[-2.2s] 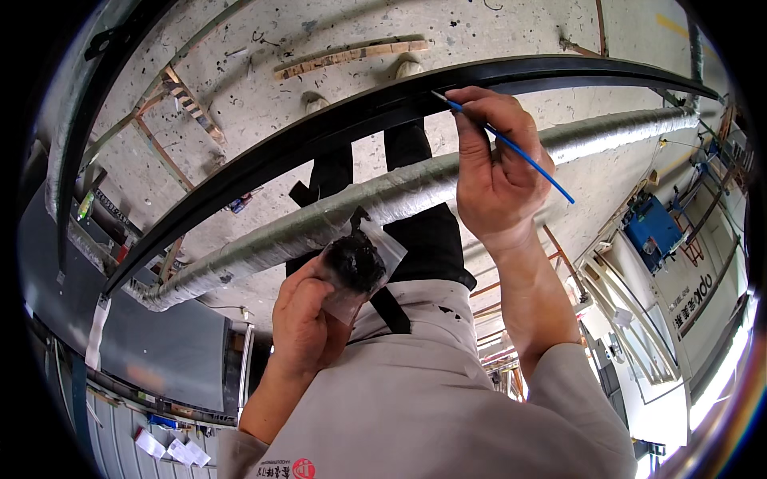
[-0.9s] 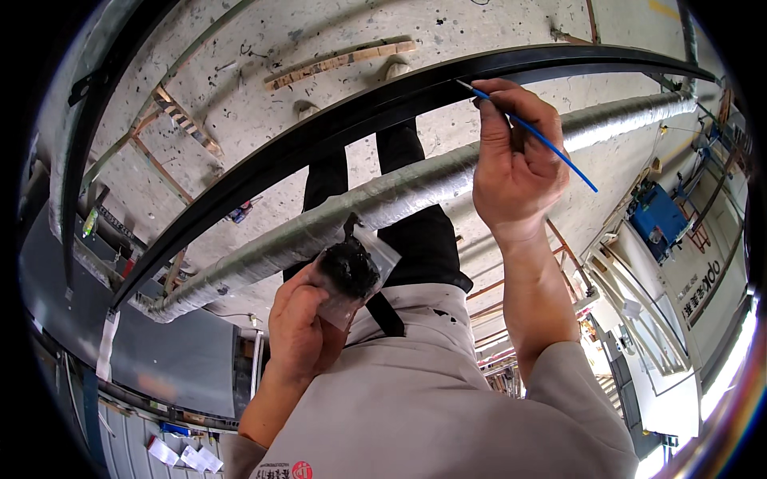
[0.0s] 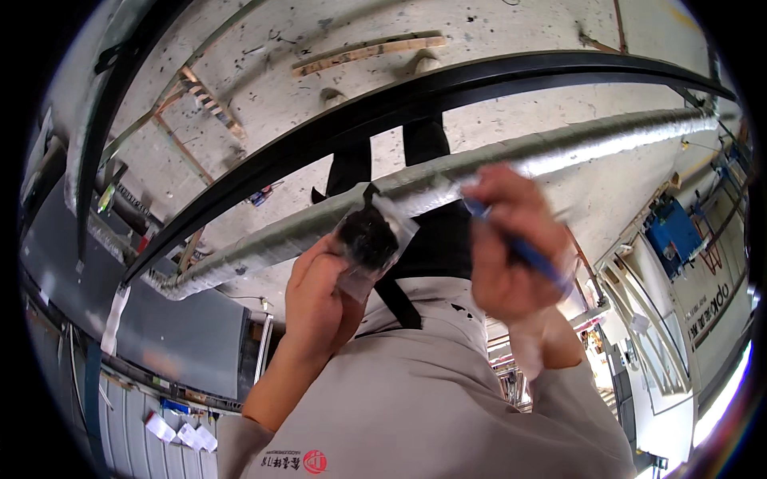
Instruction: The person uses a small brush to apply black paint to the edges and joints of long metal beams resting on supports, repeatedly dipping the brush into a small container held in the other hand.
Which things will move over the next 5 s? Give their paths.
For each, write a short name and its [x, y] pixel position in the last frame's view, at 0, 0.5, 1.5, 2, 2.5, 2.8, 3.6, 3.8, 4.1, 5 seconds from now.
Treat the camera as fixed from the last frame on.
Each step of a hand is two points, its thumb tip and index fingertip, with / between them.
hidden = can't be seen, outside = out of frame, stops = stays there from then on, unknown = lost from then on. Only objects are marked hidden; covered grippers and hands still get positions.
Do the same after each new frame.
small blue-handled paintbrush: [518, 244] [443, 298] [574, 167] [568, 140] [560, 138] [567, 136] [515, 150] [500, 153] [505, 151] [450, 167]
small clear container of black paint: [370, 241] [362, 235] [361, 238] [366, 238] [366, 242] [366, 244] [365, 244] [359, 246] [359, 246] [355, 251]
left hand: [341, 261]/[369, 222] [332, 260]/[365, 222] [327, 261]/[358, 217] [333, 260]/[362, 222] [332, 263]/[360, 226] [330, 263]/[359, 229] [331, 265]/[360, 230] [325, 268]/[354, 232] [325, 269]/[353, 233] [322, 275]/[349, 237]
right hand: [482, 213]/[499, 202] [417, 267]/[415, 266] [543, 146]/[555, 133] [530, 109]/[540, 104] [520, 107]/[530, 101] [529, 103]/[539, 97] [475, 114]/[482, 110] [460, 118]/[465, 113] [466, 116]/[471, 111] [410, 136]/[410, 129]

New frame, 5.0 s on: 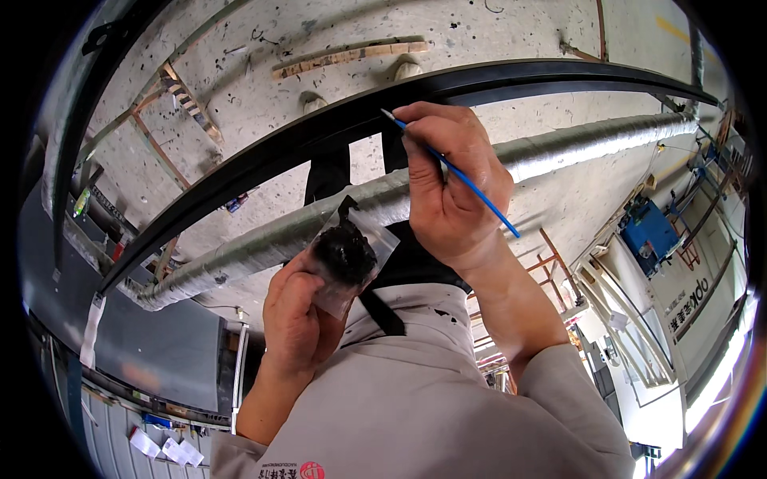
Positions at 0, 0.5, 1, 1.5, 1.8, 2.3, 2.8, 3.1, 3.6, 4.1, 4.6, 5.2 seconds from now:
small blue-handled paintbrush: [454, 169] [441, 175] [434, 177] [447, 174] [568, 149] [561, 153] [557, 154] [570, 152] [597, 144] [644, 152] [650, 153] [673, 130]
small clear container of black paint: [348, 256] [345, 258] [348, 259] [342, 262] [352, 259] [359, 252] [361, 252] [362, 252] [371, 247] [425, 229] [496, 221] [509, 216]
left hand: [314, 282]/[341, 242] [313, 284]/[339, 245] [317, 285]/[344, 246] [312, 284]/[337, 246] [318, 280]/[345, 245] [325, 276]/[354, 237] [326, 276]/[355, 238] [327, 273]/[356, 237] [336, 266]/[361, 230] [392, 246]/[410, 210] [472, 245]/[478, 197] [490, 237]/[493, 193]
right hand: [412, 137]/[416, 128] [401, 142]/[403, 131] [396, 141]/[398, 136] [414, 147]/[414, 133] [527, 117]/[539, 110] [530, 119]/[538, 118] [528, 119]/[535, 116] [534, 119]/[544, 115] [574, 112]/[585, 108] [629, 124]/[640, 121] [636, 130]/[653, 126] [663, 111]/[669, 108]

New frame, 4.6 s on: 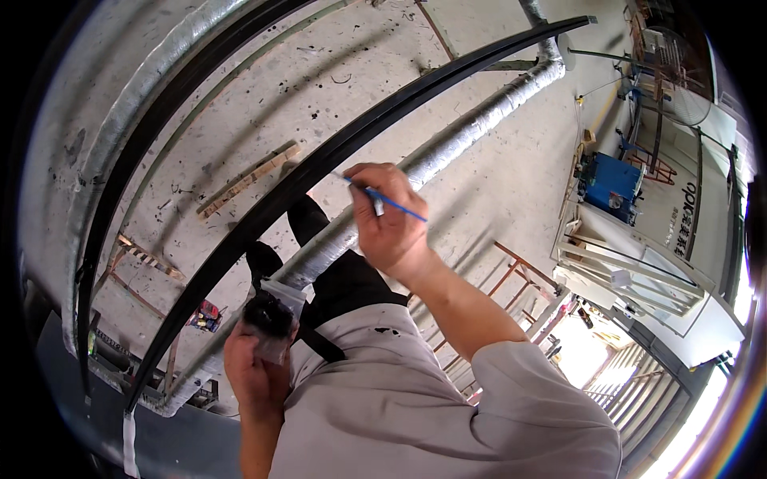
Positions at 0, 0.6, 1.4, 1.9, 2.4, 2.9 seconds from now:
small blue-handled paintbrush: [380, 196] [463, 119] [454, 122] [455, 122] [452, 121] [375, 194]
small clear container of black paint: [271, 319] [280, 312] [291, 299] [291, 300] [289, 301] [292, 323]
left hand: [249, 339]/[255, 310] [256, 332]/[264, 303] [265, 319]/[273, 290] [260, 319]/[271, 293] [260, 320]/[272, 293] [277, 336]/[290, 312]
right hand: [357, 187]/[360, 176] [441, 110]/[444, 102] [434, 114]/[437, 106] [435, 112]/[439, 106] [429, 113]/[433, 105] [350, 190]/[346, 181]

